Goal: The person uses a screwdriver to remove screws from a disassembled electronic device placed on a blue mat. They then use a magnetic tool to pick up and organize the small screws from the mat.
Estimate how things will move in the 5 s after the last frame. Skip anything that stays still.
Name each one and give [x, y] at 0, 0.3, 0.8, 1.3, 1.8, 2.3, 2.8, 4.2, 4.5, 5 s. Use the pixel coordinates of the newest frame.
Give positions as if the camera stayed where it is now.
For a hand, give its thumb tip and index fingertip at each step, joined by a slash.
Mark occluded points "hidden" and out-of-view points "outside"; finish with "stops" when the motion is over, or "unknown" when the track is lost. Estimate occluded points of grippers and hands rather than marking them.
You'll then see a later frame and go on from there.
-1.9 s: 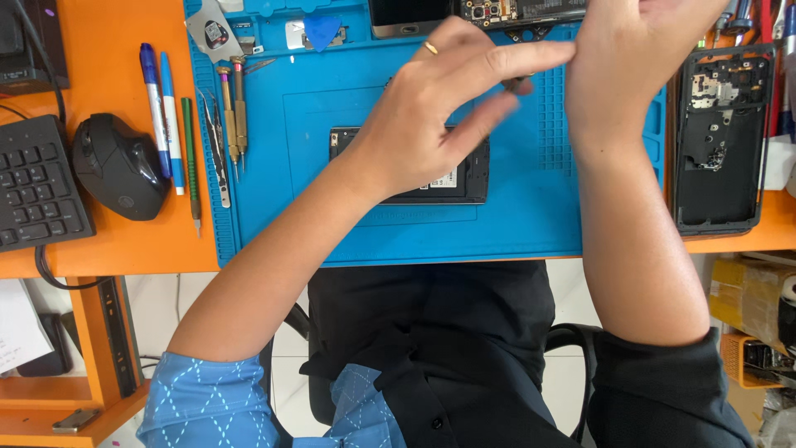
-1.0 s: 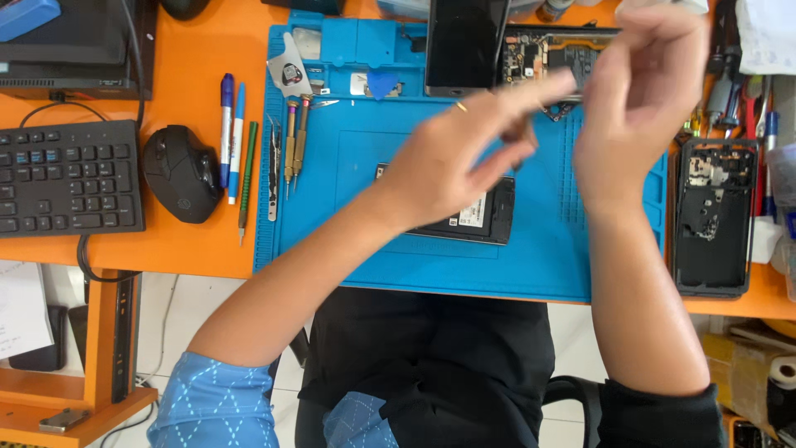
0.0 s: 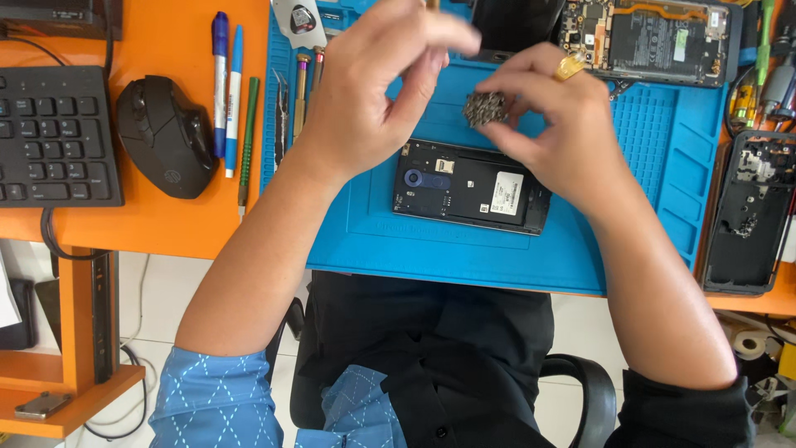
gold precision screwdriver: [432, 10] [454, 56] [467, 75] [467, 76] [469, 62] [459, 33] [419, 17] [441, 45] stops
magnet covered in small screws: [486, 109] [523, 94] [527, 103] [526, 96] [519, 94] [534, 80] [492, 106] stops
left hand: [436, 43]/[469, 38] [490, 101]/[489, 94] [501, 123]/[503, 107] [500, 107]/[495, 98] [495, 89]/[482, 92] [453, 80]/[454, 91] [419, 73]/[428, 68] [464, 58]/outside [464, 58]/outside [462, 62]/outside
right hand: [481, 119]/[480, 92] [513, 101]/[528, 67] [521, 95]/[543, 84] [532, 92]/[538, 83] [527, 83]/[533, 75] [523, 77]/[547, 61] [496, 112]/[496, 85] [469, 121]/[483, 125] [474, 115]/[488, 122] [478, 110]/[497, 120]

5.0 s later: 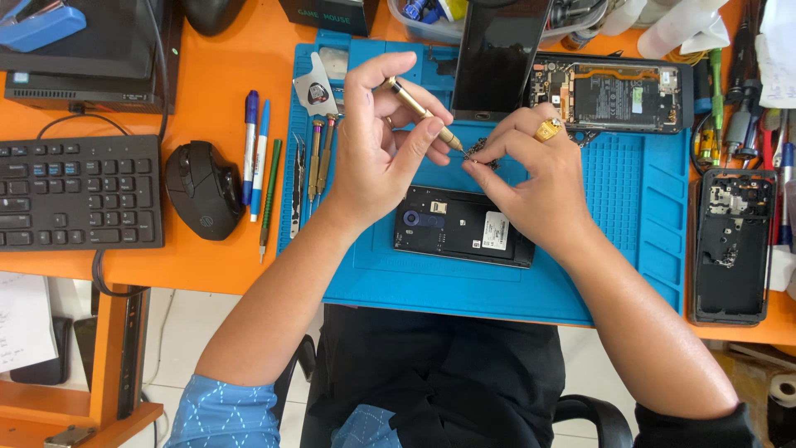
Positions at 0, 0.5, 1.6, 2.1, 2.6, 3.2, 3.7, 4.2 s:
gold precision screwdriver: [425, 115] [434, 125] [525, 219] hidden hidden hidden hidden hidden
left hand: [441, 123]/[415, 67] [444, 133]/[431, 82] [526, 235]/[542, 202] [546, 233]/[580, 234] [556, 237]/[586, 222] [553, 245]/[592, 248] [537, 228]/[593, 250] [555, 247]/[591, 247]

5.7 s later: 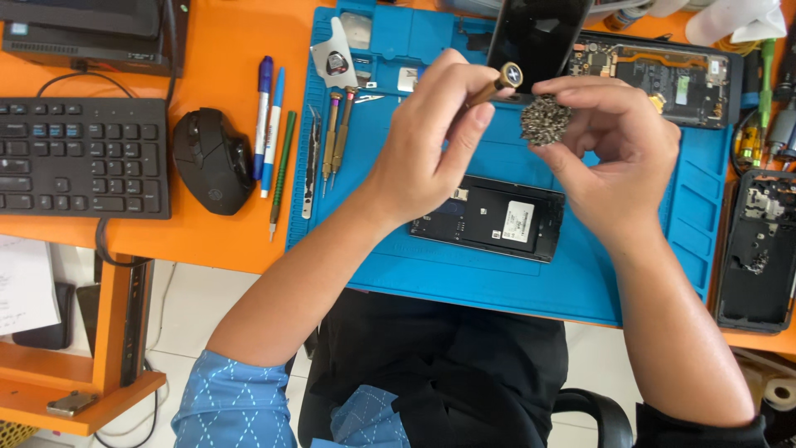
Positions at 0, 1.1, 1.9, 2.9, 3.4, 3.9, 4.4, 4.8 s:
gold precision screwdriver: [488, 92] [479, 124] [476, 129] [477, 146] [481, 146] [486, 161] [465, 121] [446, 126]
magnet covered in small screws: [545, 121] [550, 120] [557, 118] [546, 129] [545, 130] [538, 131] [536, 128] [508, 146]
left hand: [488, 106]/[509, 91] [507, 128]/[516, 124] [507, 129]/[515, 125] [515, 141]/[517, 134] [514, 141]/[515, 132] [506, 127]/[501, 138] [466, 124]/[470, 114] [429, 132]/[425, 132]
right hand: [536, 132]/[569, 106] [538, 131]/[573, 106] [549, 130]/[585, 107] [549, 133]/[583, 118] [548, 128]/[572, 123] [538, 127]/[557, 124] [533, 132]/[553, 117] [503, 152]/[509, 134]

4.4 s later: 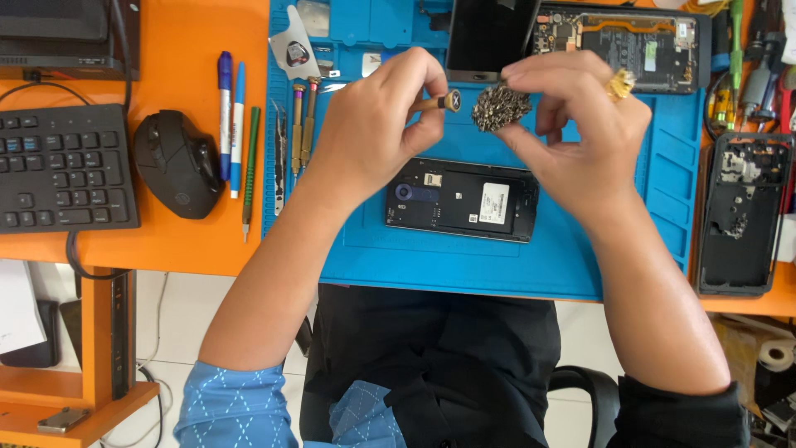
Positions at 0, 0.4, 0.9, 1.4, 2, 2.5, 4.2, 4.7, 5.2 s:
gold precision screwdriver: [428, 105] [414, 112] [348, 29] [385, 72] [410, 80] [412, 83] [545, 158] [550, 158] hidden
magnet covered in small screws: [500, 107] [478, 128] [484, 122] stops
left hand: [430, 109]/[432, 97] [398, 120]/[394, 120] [371, 39]/[380, 61] [405, 57]/[395, 74] [426, 69]/[425, 79] [431, 75]/[432, 88] [547, 173]/[590, 131] [556, 172]/[599, 128] [566, 155]/[585, 159]
right hand: [498, 111]/[514, 94] [474, 135]/[478, 116] [474, 139]/[483, 107] [481, 112]/[490, 103] [448, 138]/[459, 129] [454, 133]/[466, 134] unknown

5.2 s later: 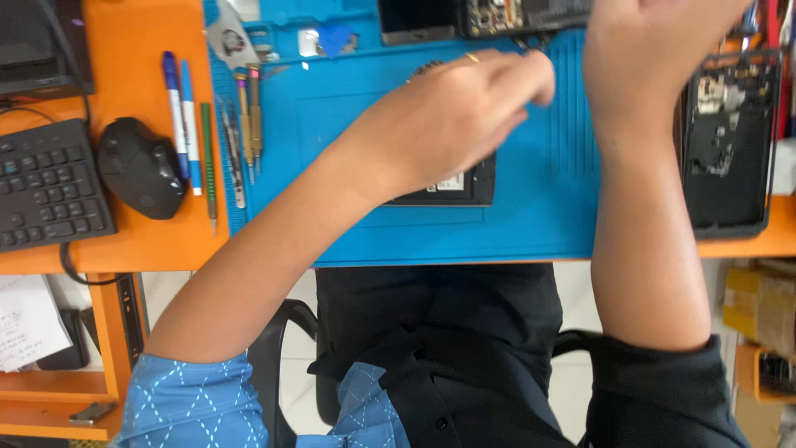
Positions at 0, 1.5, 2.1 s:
left hand: [503, 110]/[515, 111] [480, 106]/[514, 126] [396, 30]/[362, 14]

